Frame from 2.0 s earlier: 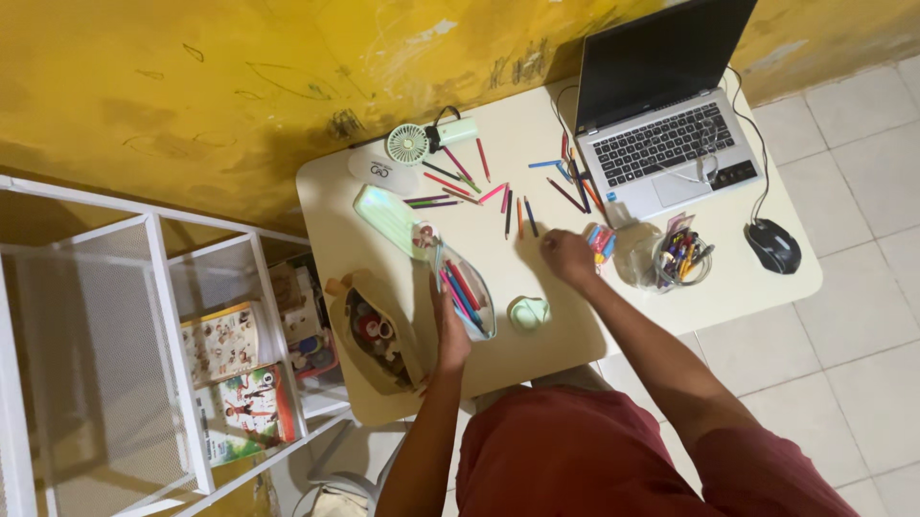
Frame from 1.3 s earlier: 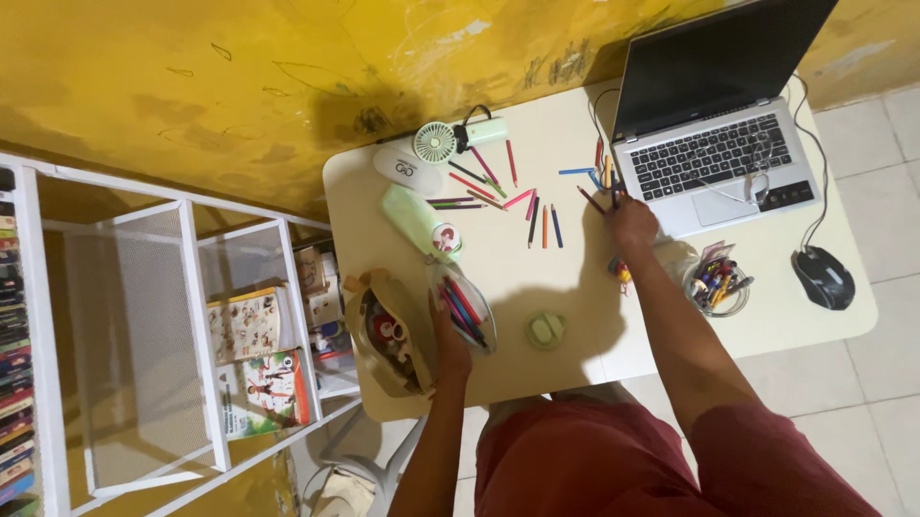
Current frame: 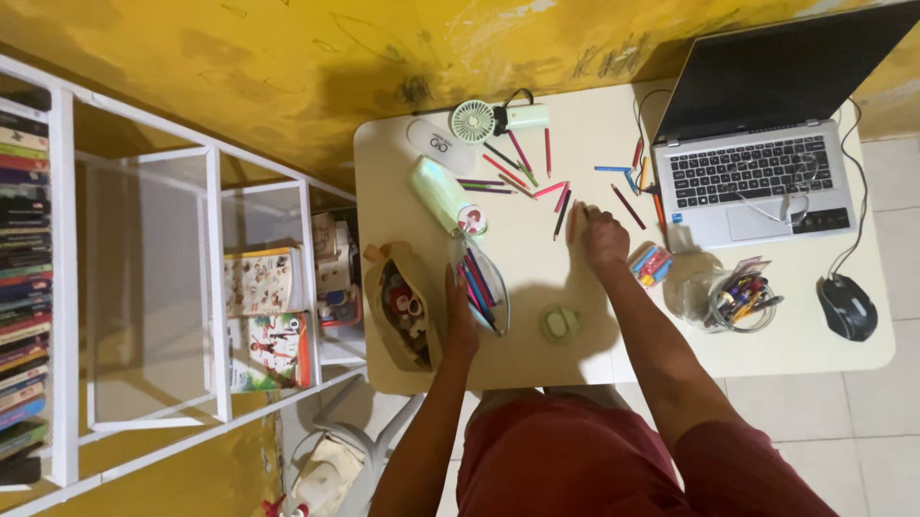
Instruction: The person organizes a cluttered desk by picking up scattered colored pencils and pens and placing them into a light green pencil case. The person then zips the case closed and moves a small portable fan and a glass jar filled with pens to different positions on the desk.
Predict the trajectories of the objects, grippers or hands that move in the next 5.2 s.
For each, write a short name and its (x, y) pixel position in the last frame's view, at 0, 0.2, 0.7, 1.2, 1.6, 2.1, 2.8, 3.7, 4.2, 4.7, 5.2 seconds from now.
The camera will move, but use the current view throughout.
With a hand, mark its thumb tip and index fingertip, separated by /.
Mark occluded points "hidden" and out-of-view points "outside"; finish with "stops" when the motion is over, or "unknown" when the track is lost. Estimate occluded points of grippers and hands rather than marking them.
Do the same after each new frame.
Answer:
light blue-green zip pencil case: (482, 286) (485, 286) (518, 267) (497, 281) (494, 285) (519, 263) (505, 279) (513, 274) (505, 277) (508, 272) (509, 269)
dark blue pencil: (588, 215) (580, 226) (543, 269) hidden hidden hidden hidden hidden hidden hidden hidden
dark brown pencil: (628, 207) (628, 207) (628, 207) (628, 207) (633, 192) (536, 268) hidden hidden hidden hidden hidden
short orange pencil: (572, 221) (572, 221) (572, 221) (572, 221) (572, 221) (572, 221) (577, 218) (537, 261) hidden hidden hidden
orange pen: (660, 211) (660, 211) (660, 211) (660, 211) (660, 211) (660, 211) (660, 211) (660, 211) (660, 211) (663, 198) (618, 215)
left hand: (464, 288)/(453, 268) (466, 279)/(458, 262) (500, 259)/(496, 239) (478, 278)/(473, 256) (465, 282)/(459, 265) (502, 253)/(502, 230) (486, 277)/(479, 254) (492, 265)/(492, 242) (484, 271)/(484, 248) (486, 266)/(484, 241) (486, 262)/(484, 237)
right hand: (590, 223)/(593, 218) (581, 240)/(586, 237) (543, 271)/(552, 264) (610, 235)/(612, 226) (637, 208)/(637, 200) (534, 280)/(538, 265) (579, 229)/(586, 219) (541, 276)/(548, 266) (618, 237)/(643, 213) (631, 217)/(659, 191) (628, 223)/(631, 220)

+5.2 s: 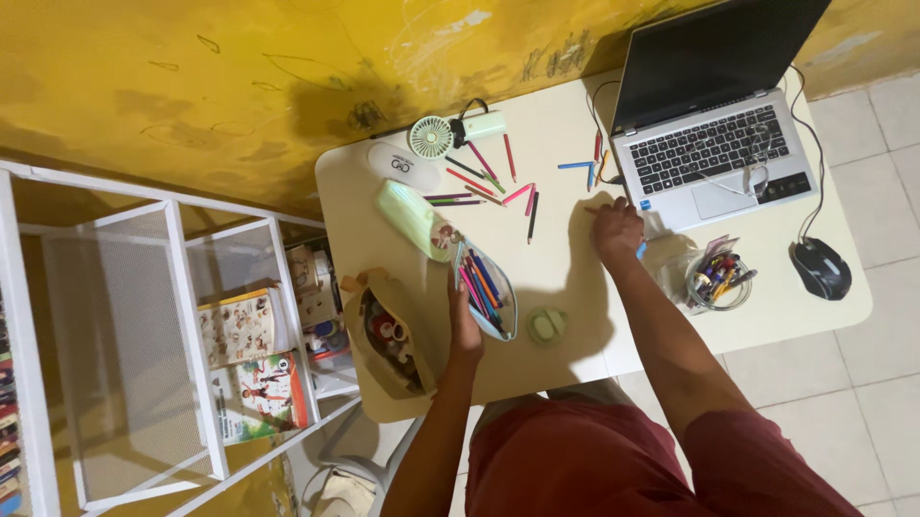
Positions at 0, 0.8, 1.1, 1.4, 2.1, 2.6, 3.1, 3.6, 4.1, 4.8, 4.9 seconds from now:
light blue-green zip pencil case: (486, 289) (485, 280) (485, 284) (477, 287) (485, 287) (487, 279) (482, 294) (489, 288) (494, 273) (463, 268) (457, 268)
orange pen: (583, 225) (490, 279) hidden hidden hidden hidden hidden hidden hidden hidden hidden
short light blue pencil: (589, 177) (589, 177) (589, 177) (589, 177) (548, 217) (515, 249) hidden hidden hidden hidden hidden
black pencil: (532, 217) (532, 217) (532, 217) (532, 217) (532, 217) (532, 217) (532, 217) (535, 213) (505, 253) hidden hidden
short crimson pencil: (529, 201) (529, 201) (529, 201) (529, 201) (529, 201) (529, 201) (529, 201) (529, 201) (529, 201) (535, 183) (534, 188)
left hand: (462, 285)/(457, 258) (462, 276)/(458, 253) (460, 278)/(456, 256) (454, 288)/(448, 263) (459, 283)/(454, 261) (465, 274)/(459, 251) (458, 290)/(449, 269) (462, 285)/(452, 261) (469, 267)/(470, 243) (442, 267)/(435, 243) (437, 267)/(430, 244)
right hand: (604, 220)/(607, 216) (505, 257)/(501, 252) (564, 238)/(566, 230) (588, 205)/(587, 186) (573, 236)/(571, 228) (521, 255)/(519, 251) (559, 238)/(538, 218) (541, 226)/(539, 219) (516, 238)/(509, 233) (536, 184)/(540, 185) (537, 195)/(543, 190)

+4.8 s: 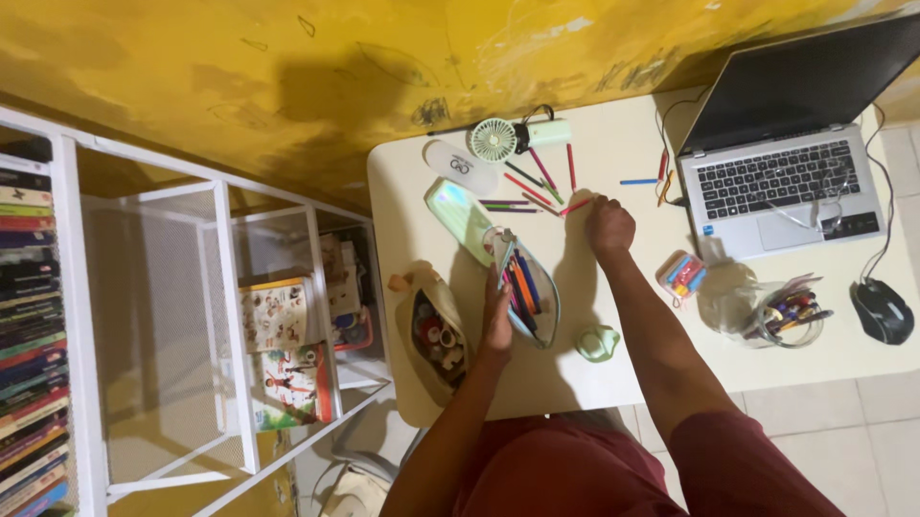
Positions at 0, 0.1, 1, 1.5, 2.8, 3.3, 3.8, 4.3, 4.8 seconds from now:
light blue-green zip pencil case: (526, 290) (521, 290) (536, 291) (531, 287) (537, 292) (521, 299) (517, 299) (523, 303) (527, 310)
bright pink pencil: (576, 205) (576, 205) (576, 205) (581, 206) (535, 284) hidden hidden hidden hidden
purple pencil: (512, 210) (512, 210) (512, 210) (512, 210) (512, 210) (512, 210) (517, 215) (543, 223) (548, 231)
lime green pencil: (503, 205) (503, 205) (503, 205) (503, 205) (503, 205) (503, 205) (516, 210) (548, 221) (558, 233)
dark maroon pencil: (503, 201) (503, 201) (503, 201) (503, 201) (503, 201) (503, 201) (519, 208) (553, 218) (561, 226)
left hand: (507, 287)/(496, 261) (502, 288)/(492, 261) (514, 285)/(507, 257) (508, 284)/(500, 260) (516, 285)/(501, 257) (498, 298)/(491, 274) (493, 297)/(489, 274) (501, 301)/(497, 275) (503, 310)/(497, 286)
right hand: (597, 207)/(600, 207) (599, 218)/(604, 214) (599, 253)/(602, 246) (596, 213)/(594, 207) (557, 282)/(560, 260) (514, 222)/(510, 213) (529, 224)/(527, 215) (570, 240)/(570, 232) (577, 255)/(580, 250)

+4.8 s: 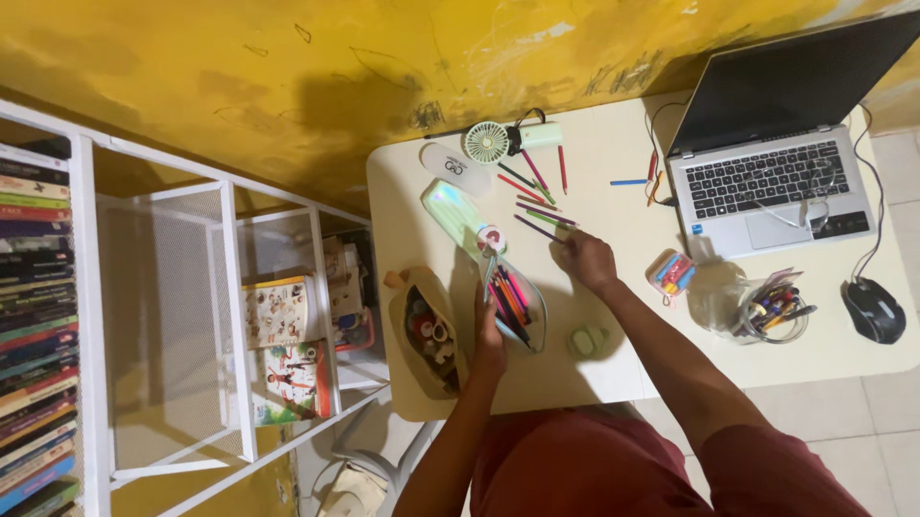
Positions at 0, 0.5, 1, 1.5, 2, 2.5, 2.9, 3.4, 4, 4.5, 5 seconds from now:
light blue-green zip pencil case: (515, 300) (513, 297) (538, 289) (521, 288) (511, 290) (515, 279) (525, 286) (514, 283) (506, 281) (517, 284) (529, 295)
purple pencil: (539, 228) (567, 241) (541, 272) hidden hidden hidden hidden hidden hidden hidden hidden
lime green pencil: (546, 218) (546, 218) (546, 218) (546, 218) (548, 209) (604, 271) (534, 272) hidden hidden hidden hidden
dark maroon pencil: (546, 213) (546, 213) (546, 213) (546, 213) (546, 213) (546, 213) (546, 213) (542, 207) (554, 234) (588, 254) (542, 306)
left hand: (491, 300)/(486, 278) (492, 290)/(482, 266) (517, 276)/(507, 252) (499, 280)/(493, 259) (487, 285)/(486, 265) (492, 271)/(486, 248) (503, 276)/(494, 249) (493, 279)/(493, 256) (482, 272)/(477, 252) (493, 271)/(486, 248) (505, 283)/(497, 256)
right hand: (566, 249)/(568, 245) (606, 253)/(604, 248) (555, 264)/(556, 257) (578, 220)/(583, 221) (560, 232)/(552, 218) (591, 267)/(583, 255) (534, 274)/(533, 259) (570, 223)/(571, 216) (581, 258)/(573, 250) (593, 287)/(588, 269) (534, 278)/(535, 257)

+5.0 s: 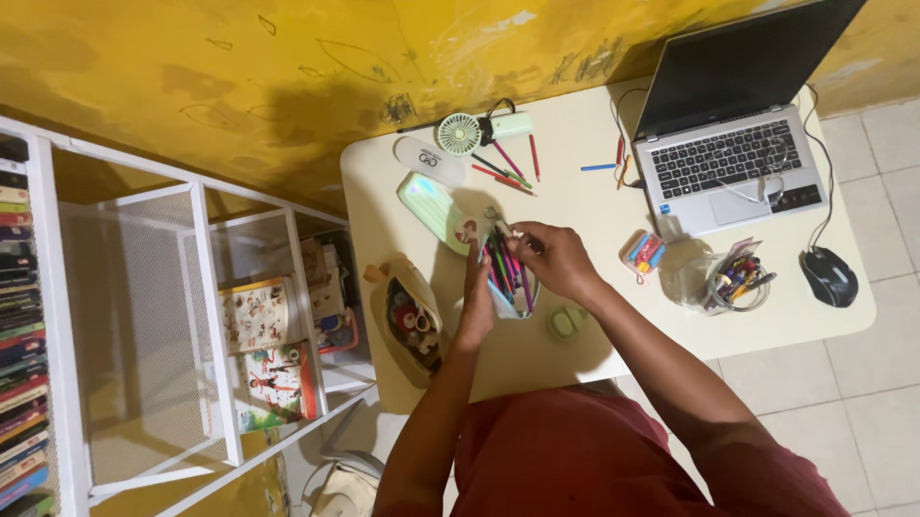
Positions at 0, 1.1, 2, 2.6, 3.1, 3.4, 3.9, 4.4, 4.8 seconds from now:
light blue-green zip pencil case: (509, 269) (491, 263) (502, 260) (489, 264) (485, 260) (482, 265) (495, 254) stops
reddish brown pencil: (515, 185) (517, 194) (505, 254) hidden hidden hidden hidden hidden hidden
bright red pencil: (496, 175) (496, 175) (496, 175) (496, 175) (490, 173) (509, 196) (573, 247) (502, 252) hidden
left hand: (485, 257)/(475, 233) (469, 262)/(469, 239) (481, 251)/(480, 228) (466, 258)/(462, 233) (458, 257)/(465, 241) (456, 261)/(466, 247) (468, 247)/(462, 228) (483, 254)/(476, 230) (478, 254)/(472, 229)
right hand: (512, 248)/(512, 229) (525, 208)/(528, 195) (504, 257)/(502, 239) (531, 207)/(529, 203) (504, 181)/(504, 176) (516, 214)/(511, 200) (564, 252)/(560, 241) (498, 260)/(504, 253) (544, 196)/(546, 195)

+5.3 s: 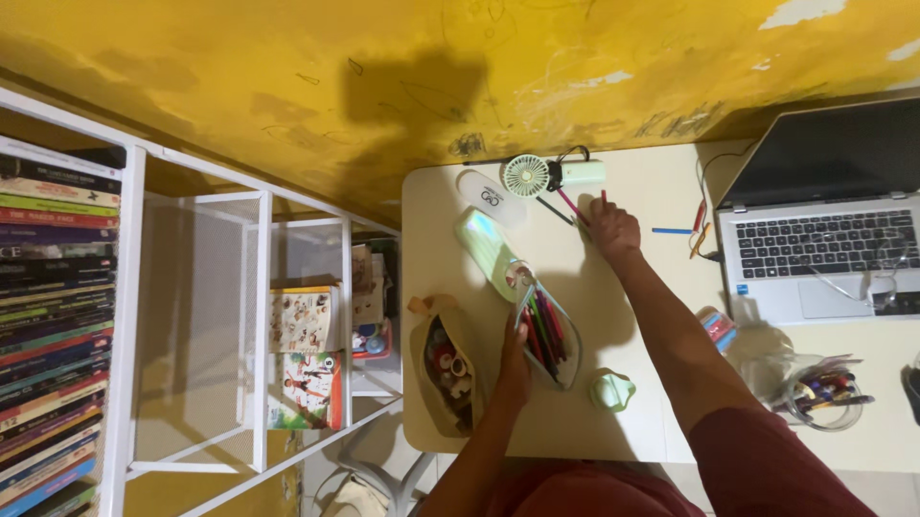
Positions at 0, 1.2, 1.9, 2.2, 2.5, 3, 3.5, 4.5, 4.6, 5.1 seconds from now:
light blue-green zip pencil case: (548, 332) (551, 335) (533, 332) (531, 328) (534, 324) (561, 334) (552, 339) (552, 329) (563, 337) (570, 333)
dark green pencil: (555, 211) (555, 211) (548, 215) (556, 259) (624, 321) (582, 337) hidden hidden hidden hidden
short light green pencil: (584, 227) (584, 227) (584, 227) (584, 227) (584, 227) (584, 227) (584, 227) (591, 325) (591, 328) hidden
left hand: (527, 323)/(532, 299) (527, 323)/(520, 291) (508, 326)/(507, 303) (507, 324)/(504, 301) (512, 316)/(505, 292) (539, 324)/(544, 297) (530, 332)/(521, 297) (528, 320)/(524, 293) (539, 322)/(537, 295) (546, 324)/(544, 296)
right hand: (589, 217)/(600, 204) (573, 308)/(576, 293) (558, 228)/(557, 222) (566, 283)/(557, 272) (621, 336)/(616, 319) (581, 346)/(584, 335) (602, 276)/(604, 268) (597, 348)/(603, 341) (597, 350)/(603, 340) (641, 286)/(639, 278)

